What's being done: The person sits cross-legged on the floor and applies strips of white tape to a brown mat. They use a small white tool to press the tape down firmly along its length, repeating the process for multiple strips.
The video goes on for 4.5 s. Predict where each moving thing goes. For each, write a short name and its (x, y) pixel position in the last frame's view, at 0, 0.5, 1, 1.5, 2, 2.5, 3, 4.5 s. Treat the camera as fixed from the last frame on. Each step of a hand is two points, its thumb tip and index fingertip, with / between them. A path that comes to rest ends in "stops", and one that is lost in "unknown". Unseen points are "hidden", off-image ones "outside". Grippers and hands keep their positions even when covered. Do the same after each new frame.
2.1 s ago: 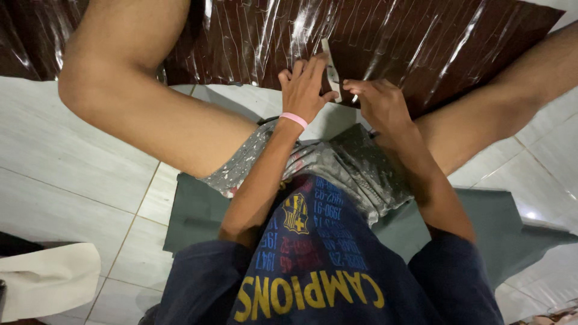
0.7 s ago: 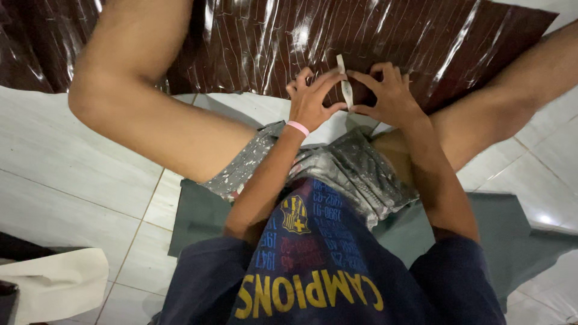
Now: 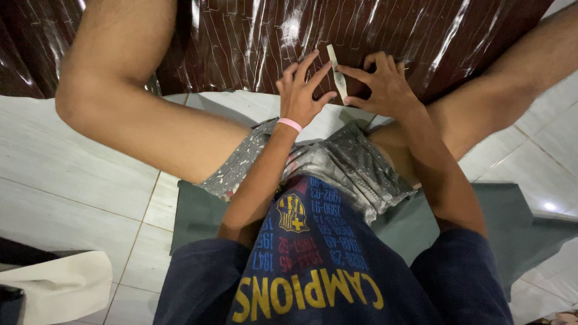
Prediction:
thin marking pen: hidden hidden hidden hidden hidden (344, 49) (355, 111) (356, 86)
left hand: (335, 97)/(331, 63) (336, 99)/(332, 67) (342, 96)/(335, 68) (379, 104)/(372, 92) (359, 94)/(354, 81) (338, 99)/(338, 77) (343, 99)/(334, 90) (343, 98)/(335, 65)
right hand: (349, 105)/(342, 72) (348, 105)/(342, 72) (349, 98)/(347, 63) (362, 98)/(348, 98) (343, 63)/(341, 58) (362, 51)/(350, 47) (372, 121)/(362, 116) (366, 88)/(361, 83)

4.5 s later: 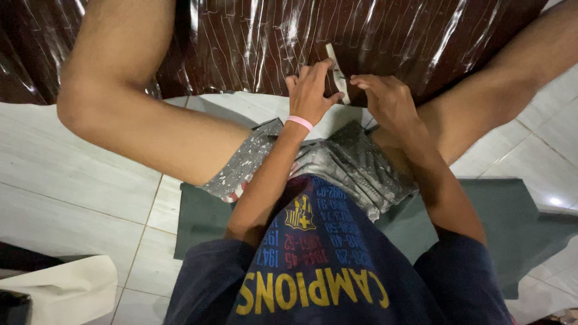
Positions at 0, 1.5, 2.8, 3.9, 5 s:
white template strip: (338, 74) (344, 58) (314, 70) (314, 69) (314, 60)
thin marking pen: (353, 84) hidden hidden hidden (308, 41)
left hand: (342, 96)/(332, 63) (302, 62)/(298, 52) (313, 100)/(303, 50) (319, 86)/(306, 55) (338, 76)/(328, 58)
right hand: (364, 85)/(359, 81) (343, 71)/(349, 63) (323, 104)/(321, 69) (325, 86)/(326, 54) (320, 32)/(312, 33)

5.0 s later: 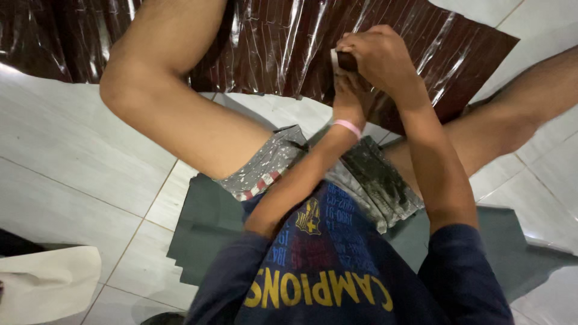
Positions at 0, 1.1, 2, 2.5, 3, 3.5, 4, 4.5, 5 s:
white template strip: (336, 70) (339, 80) (341, 81) (352, 82) (354, 84) (354, 84) (354, 84) (350, 78) (357, 80)
thin marking pen: (339, 51) (355, 112) hidden hidden hidden hidden hidden hidden (363, 57)
left hand: (357, 88)/(350, 70) (340, 105)/(338, 67) (341, 107)/(334, 64) (354, 109)/(349, 71) (355, 112)/(351, 72) (353, 110)/(347, 66) (354, 110)/(351, 73) (383, 115)/(388, 92) (385, 98)/(378, 82)
right hand: (351, 44)/(343, 44) (371, 117)/(364, 111) (361, 85)/(356, 77) (373, 92)/(374, 78) (361, 116)/(360, 86) (359, 117)/(360, 84) (360, 114)/(361, 83) (369, 108)/(364, 104) (376, 51)/(367, 55)

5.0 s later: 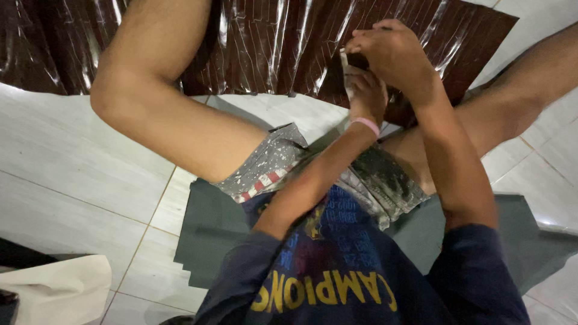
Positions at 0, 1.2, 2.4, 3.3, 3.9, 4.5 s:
white template strip: (347, 74) (346, 77) (349, 80) (347, 79) (340, 93) (335, 101)
thin marking pen: (348, 50) (361, 112) hidden hidden hidden hidden
left hand: (376, 90)/(368, 74) (348, 102)/(345, 75) (351, 104)/(344, 74) (347, 101)/(348, 72) (332, 96)/(324, 91) (327, 105)/(321, 98)
right hand: (360, 43)/(351, 47) (373, 119)/(366, 112) (369, 94)/(364, 90) (391, 84)/(384, 73) (445, 79)/(444, 66) (443, 81)/(446, 67)

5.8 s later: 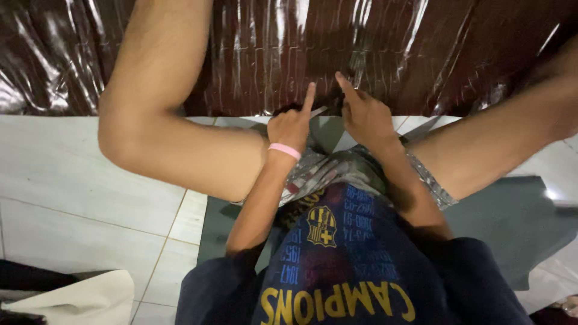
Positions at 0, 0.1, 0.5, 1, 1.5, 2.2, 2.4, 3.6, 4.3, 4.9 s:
white template strip: (315, 113) (315, 110) (326, 108) (321, 103) (318, 103) (350, 36) (349, 42) (353, 67) (345, 72) (344, 71)
left hand: (299, 121)/(309, 82) (300, 124)/(306, 84) (322, 125)/(315, 91) (320, 116)/(308, 85) (318, 116)/(307, 85) (376, 65)/(344, 45) (352, 64)/(342, 49) (334, 90)/(319, 59) (333, 84)/(327, 56) (334, 91)/(331, 55)
right hand: (347, 106)/(340, 72) (348, 105)/(342, 72) (355, 106)/(357, 68) (350, 99)/(364, 58) (373, 89)/(392, 50) (483, 38)/(494, 16) (495, 39)/(503, 22) (357, 97)/(359, 51) (358, 98)/(350, 66) (356, 100)/(350, 65)

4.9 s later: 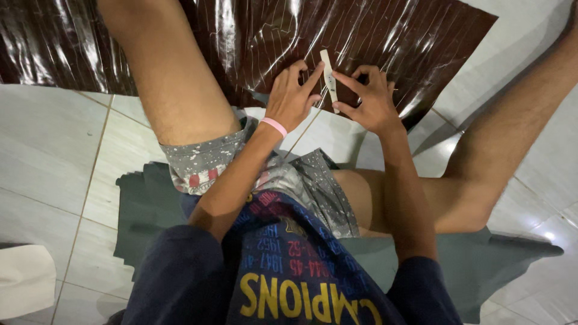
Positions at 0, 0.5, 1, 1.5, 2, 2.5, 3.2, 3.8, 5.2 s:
white template strip: (330, 81) (331, 82) (331, 81) (334, 80) (337, 71) (335, 74) (336, 79) (336, 80) (348, 80)
thin marking pen: hidden hidden hidden hidden hidden (343, 53) (349, 115) hidden (392, 66)
left hand: (317, 99)/(322, 63) (331, 113)/(322, 64) (331, 107)/(322, 63) (353, 98)/(353, 80) (349, 110)/(352, 91) (357, 92)/(354, 78) (337, 106)/(336, 72) (336, 105)/(334, 71) (348, 111)/(343, 67)
right hand: (335, 111)/(336, 77) (336, 114)/(337, 79) (336, 112)/(337, 79) (355, 74)/(343, 61) (347, 109)/(337, 103) (352, 48)/(348, 51) (367, 124)/(361, 122) (361, 104)/(356, 99) (416, 70)/(407, 66)

